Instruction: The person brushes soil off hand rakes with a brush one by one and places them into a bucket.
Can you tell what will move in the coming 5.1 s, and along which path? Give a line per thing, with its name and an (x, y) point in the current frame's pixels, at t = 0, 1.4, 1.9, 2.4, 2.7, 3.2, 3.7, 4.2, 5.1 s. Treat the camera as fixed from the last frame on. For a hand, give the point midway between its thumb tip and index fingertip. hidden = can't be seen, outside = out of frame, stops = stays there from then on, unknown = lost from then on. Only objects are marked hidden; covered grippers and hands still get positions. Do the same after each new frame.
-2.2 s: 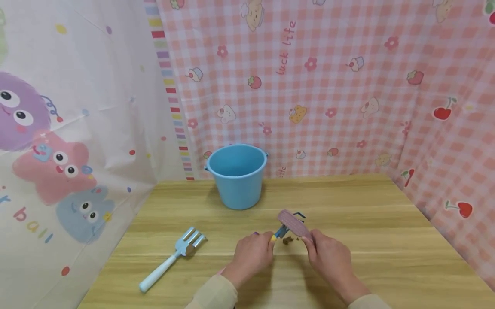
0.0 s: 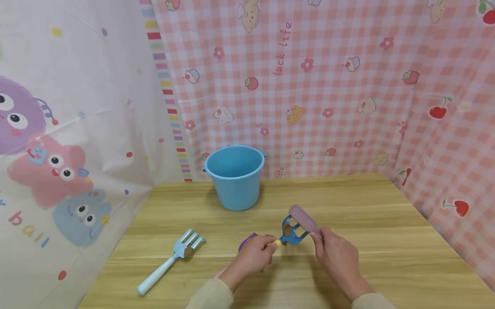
pink brush: (311, 225) (303, 227) (304, 229) (300, 230) (303, 230) (298, 231) (303, 231) stops
left hand: (277, 239) (272, 245) (273, 244) (270, 244) stops
right hand: (312, 231) (305, 235) (306, 236) (304, 237) (306, 239) (303, 239) (305, 240) (306, 237) (307, 237)

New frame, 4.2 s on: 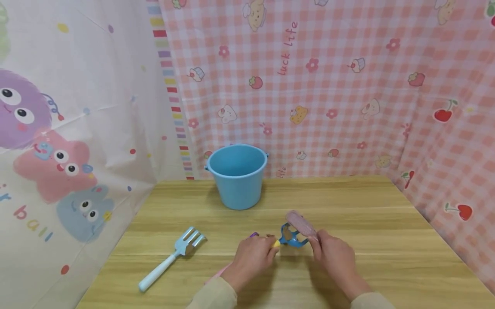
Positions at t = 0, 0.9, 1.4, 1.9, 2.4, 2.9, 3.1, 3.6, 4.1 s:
right hand: (308, 237) (309, 237) (308, 239) (311, 240) (314, 236) (315, 239) (319, 234) (311, 243) (316, 235)

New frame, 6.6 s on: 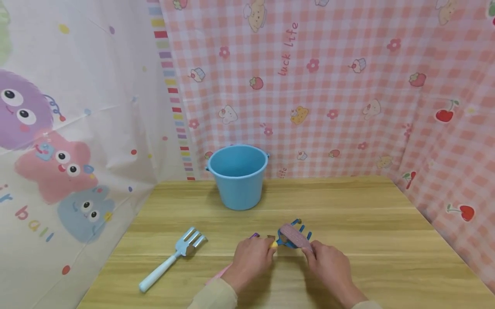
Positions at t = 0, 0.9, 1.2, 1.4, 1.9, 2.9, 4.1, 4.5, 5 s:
pink brush: (301, 240) (301, 238) (301, 237) (302, 236) (309, 231) (306, 236) (301, 238) (302, 237) (307, 235)
right hand: (302, 248) (303, 247) (304, 245) (305, 244) (309, 238) (307, 242) (304, 246) (305, 244) (309, 241)

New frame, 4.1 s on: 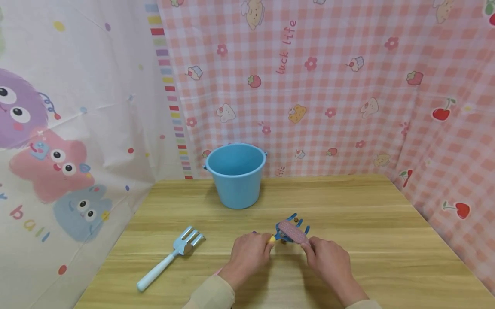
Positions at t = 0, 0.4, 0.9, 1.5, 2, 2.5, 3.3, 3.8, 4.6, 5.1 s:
pink brush: (299, 236) (300, 236) (305, 233) (297, 235) (312, 229) (324, 225) (322, 228) (319, 231) stops
blue hand rake with yellow handle: (277, 236) (276, 235) (277, 237) (277, 235) (275, 236) (262, 215) (231, 170) (221, 156) (228, 158) (233, 161)
left hand: (268, 241) (267, 241) (267, 241) (268, 240) (265, 240) (252, 223) (224, 174) (216, 161) (223, 163) (227, 163)
right hand: (302, 244) (302, 243) (307, 240) (300, 241) (315, 237) (325, 232) (321, 236) stops

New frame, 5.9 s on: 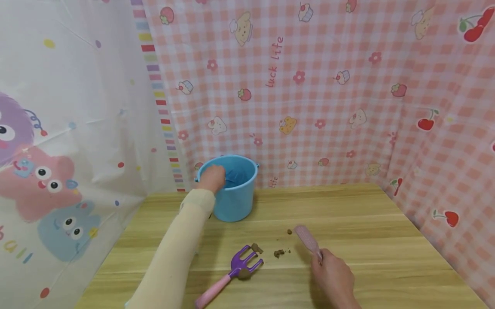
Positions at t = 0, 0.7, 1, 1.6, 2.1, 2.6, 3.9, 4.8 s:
purple hand rake with pink handle: (234, 273) (234, 273) (234, 273) (234, 273) (234, 273) (234, 273) (232, 273) (224, 261)
left hand: (223, 178) (224, 177) (225, 177) (226, 178) (230, 176) (230, 176) (225, 278) (216, 265)
right hand: (313, 251) (312, 246) (313, 245) (313, 245) (314, 246) (313, 241) (312, 237) (308, 238)

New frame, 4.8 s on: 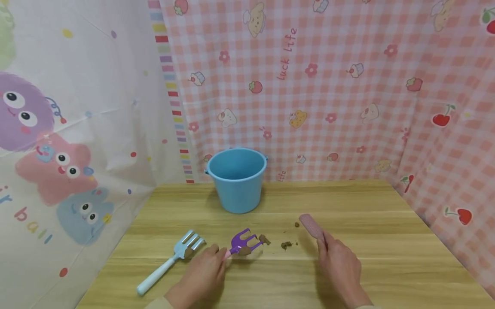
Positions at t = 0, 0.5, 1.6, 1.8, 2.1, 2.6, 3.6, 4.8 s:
pink brush: (316, 232) (294, 232) (288, 237) (279, 241) (283, 238) (282, 235) stops
purple hand rake with pink handle: (233, 251) (252, 238) (258, 243) stops
left hand: (225, 254) (243, 241) (249, 245) stops
right hand: (316, 231) (295, 233) (288, 237) (283, 240) (285, 238) (285, 236) stops

